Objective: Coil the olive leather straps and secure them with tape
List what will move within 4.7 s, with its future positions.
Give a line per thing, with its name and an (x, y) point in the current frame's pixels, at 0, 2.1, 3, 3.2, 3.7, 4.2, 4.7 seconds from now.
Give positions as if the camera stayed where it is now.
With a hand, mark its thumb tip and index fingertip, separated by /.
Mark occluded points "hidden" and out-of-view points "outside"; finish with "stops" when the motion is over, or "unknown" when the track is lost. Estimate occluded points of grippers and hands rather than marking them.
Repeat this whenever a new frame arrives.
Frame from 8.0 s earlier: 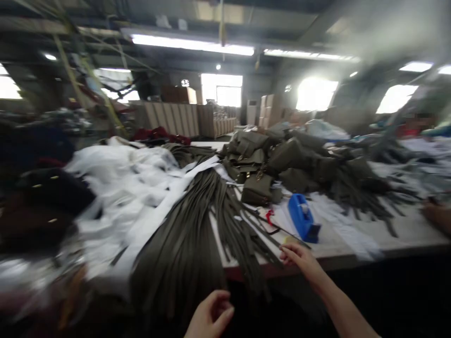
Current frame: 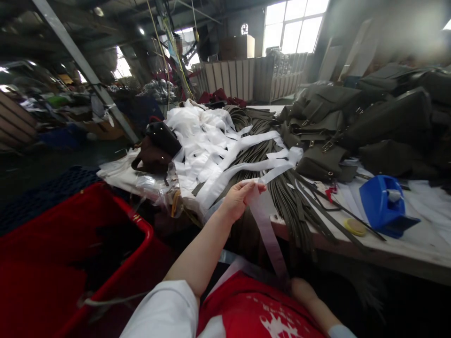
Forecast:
white translucent wrapping strip: (266, 235) (264, 234) (283, 245) (285, 240) (264, 234) (250, 231) (244, 239)
looped white wrapping strip: (288, 161) (288, 162) (292, 171) stops
left hand: (254, 182)/(259, 185) (276, 244)/(274, 249) (299, 228)/(300, 229) (284, 210)/(288, 216) (254, 195)/(258, 198) (228, 182)/(229, 184) (256, 219)/(254, 222)
right hand: (280, 284)/(282, 282) (294, 182)/(292, 179) (276, 260)/(266, 258) (293, 277)/(280, 281) (296, 291)/(299, 289) (301, 282)/(303, 277) (280, 283)/(285, 286)

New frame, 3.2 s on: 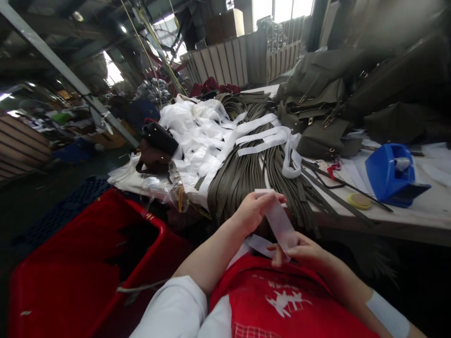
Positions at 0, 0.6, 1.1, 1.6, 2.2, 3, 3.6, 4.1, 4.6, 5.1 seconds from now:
white translucent wrapping strip: (280, 223) (265, 219) (251, 218) (239, 225) (268, 230) (259, 219) (257, 242) (255, 243) (250, 233) (253, 230)
olive leather strap: hidden hidden hidden hidden hidden hidden hidden (266, 189) (275, 219) (279, 236)
left hand: (276, 193)/(282, 199) (246, 183)/(252, 185) (217, 173)/(220, 175) (249, 205)/(249, 208) (275, 213)/(272, 220) (267, 223)/(259, 227) (261, 255)/(252, 250) (258, 259)/(254, 253) (256, 245)/(254, 241) (259, 240)/(255, 240)
right hand: (289, 255)/(279, 260) (303, 268)/(306, 265) (308, 259)/(309, 255) (284, 262)/(289, 264) (269, 242)/(266, 249) (291, 201)/(288, 205) (258, 188)/(263, 192) (262, 199)/(258, 198) (276, 201)/(274, 200) (278, 217)/(276, 223)

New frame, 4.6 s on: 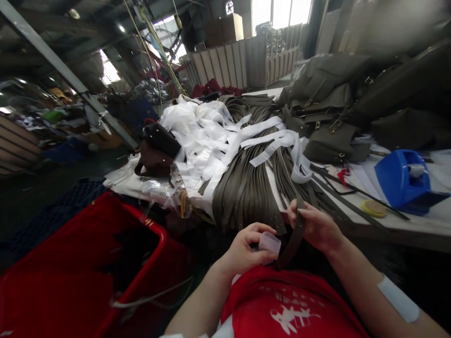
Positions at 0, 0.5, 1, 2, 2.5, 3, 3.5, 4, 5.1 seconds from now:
white translucent wrapping strip: (269, 245) (270, 241) (279, 246) (267, 229) hidden hidden hidden hidden (280, 237)
olive leather strap: (297, 230) (300, 248) (325, 203) (278, 198) (280, 199) (279, 200) (275, 209) (281, 197) (299, 181)
left hand: (279, 260)/(273, 255) (279, 252)/(271, 251) (284, 259)/(277, 256) (262, 225)/(267, 238) unknown
right hand: (298, 210)/(294, 208) (299, 227)/(294, 233) (328, 192)/(318, 196) (271, 205)/(262, 208) (269, 211)/(255, 218) (266, 212)/(254, 216) (266, 218)/(257, 218) (271, 209)/(261, 204) (307, 146)/(282, 155)

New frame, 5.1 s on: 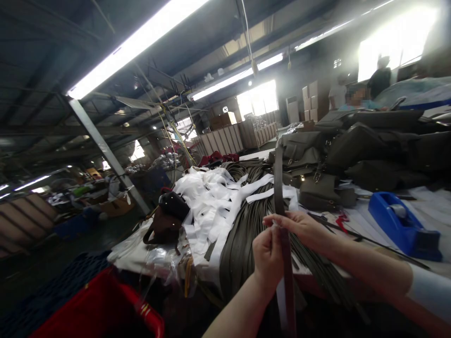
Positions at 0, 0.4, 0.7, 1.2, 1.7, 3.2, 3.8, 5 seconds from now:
white translucent wrapping strip: (282, 296) (286, 270) (288, 251) (283, 237) (280, 244) (312, 265) (274, 284) (287, 265)
olive leather strap: (283, 235) (293, 227) (299, 216) (292, 219) (289, 243) (311, 271) (274, 285) (288, 269)
left hand: (278, 231)/(284, 251) (284, 191)/(283, 209) (291, 173)/(285, 196) (284, 151)/(284, 174) (277, 169)/(280, 187) (294, 282)/(300, 296) (257, 244)/(264, 244) (282, 264)/(281, 288)
right hand: (276, 209)/(267, 214) (281, 169)/(275, 180) (286, 122)/(282, 137) (281, 120)/(278, 124) (281, 187)/(272, 185) (309, 259)/(318, 282) outside (299, 263)/(296, 259)

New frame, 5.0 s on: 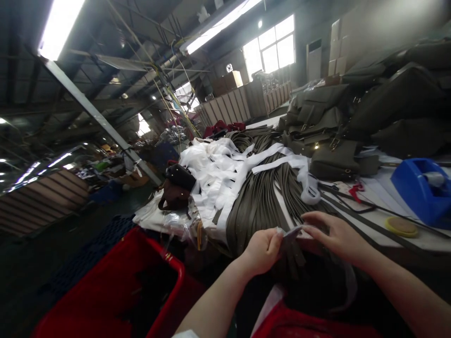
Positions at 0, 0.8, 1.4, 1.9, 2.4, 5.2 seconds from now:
white translucent wrapping strip: (290, 233) (272, 241) (275, 233) (276, 223) (284, 244) (318, 301)
olive leather strap: (290, 237) (271, 240) (274, 238) (273, 223) (285, 248) (315, 305)
left hand: (285, 233)/(282, 253) (267, 215)/(268, 215) (260, 212)/(275, 233) (289, 235)/(281, 235) (288, 245)/(289, 248) (315, 281)/(321, 286)
right hand: (304, 232)/(301, 228) (288, 289)/(282, 291) (294, 250)/(284, 242) (298, 253)/(295, 257) (300, 242)/(300, 259) (397, 184)/(398, 189)

